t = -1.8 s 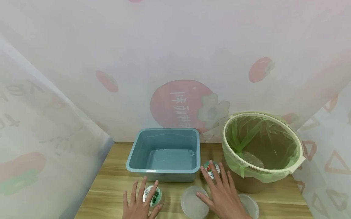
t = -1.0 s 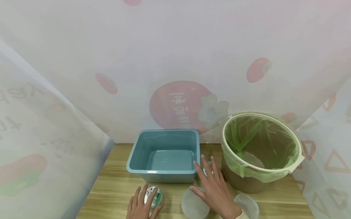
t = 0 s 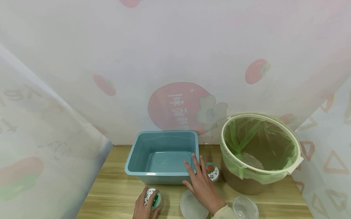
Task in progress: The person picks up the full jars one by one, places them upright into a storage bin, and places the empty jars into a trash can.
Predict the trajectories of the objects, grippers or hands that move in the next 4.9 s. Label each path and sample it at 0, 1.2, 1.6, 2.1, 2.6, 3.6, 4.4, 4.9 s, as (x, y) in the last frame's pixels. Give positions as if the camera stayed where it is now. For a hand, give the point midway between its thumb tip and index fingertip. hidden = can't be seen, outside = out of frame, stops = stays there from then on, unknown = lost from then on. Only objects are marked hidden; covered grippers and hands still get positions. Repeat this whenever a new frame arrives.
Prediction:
jar with green-and-white lid: (153, 200) (148, 202) (144, 193) (144, 172) (157, 159) (164, 154) stops
left hand: (153, 197) (149, 198) (146, 191) (146, 170) (158, 158) (163, 151) stops

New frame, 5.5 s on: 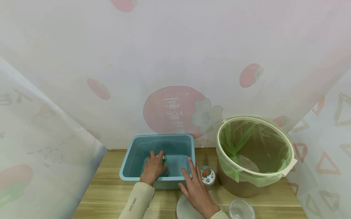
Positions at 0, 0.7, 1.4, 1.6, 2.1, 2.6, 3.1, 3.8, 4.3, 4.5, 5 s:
left hand: (159, 159) (160, 165) (156, 158) (156, 158) (158, 163) (168, 178) (186, 198) (200, 212) stops
right hand: (173, 175) (174, 175) (174, 175) (175, 175) (177, 174) (188, 168) (211, 163) (237, 163) (250, 163) (253, 163) (254, 165)

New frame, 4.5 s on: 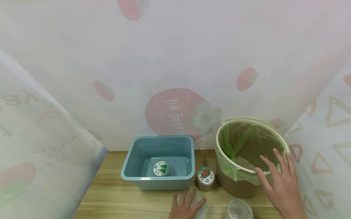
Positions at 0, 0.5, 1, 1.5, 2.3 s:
wide clear plastic jar: (192, 207) (192, 207) (193, 206) (201, 201) (221, 178)
left hand: (199, 210) (200, 210) (201, 208) (205, 203) (221, 179)

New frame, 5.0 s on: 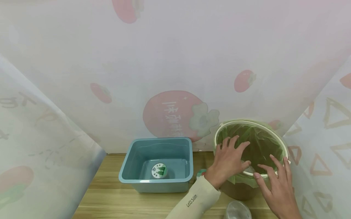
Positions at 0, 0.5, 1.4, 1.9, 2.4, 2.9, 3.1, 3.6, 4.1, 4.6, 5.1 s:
tall clear plastic jar: (238, 212) (238, 212) (238, 212) (238, 212) (238, 212) (238, 213) (238, 213) (236, 214) (228, 204) (228, 178) (238, 165)
left hand: (242, 151) (240, 154) (237, 186) (235, 210) (234, 218) outside outside outside (226, 205) (221, 178) (227, 165)

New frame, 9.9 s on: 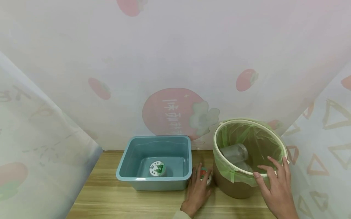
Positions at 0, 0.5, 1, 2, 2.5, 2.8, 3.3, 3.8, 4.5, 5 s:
jar with red tomato picture lid: (204, 178) (204, 179) (206, 184) (212, 185) (218, 179) (224, 174) (237, 159) (241, 150) (240, 155) (241, 157)
left hand: (203, 178) (202, 179) (205, 184) (213, 185) (218, 179) (223, 175) (237, 161) (242, 150) (239, 148) (239, 151)

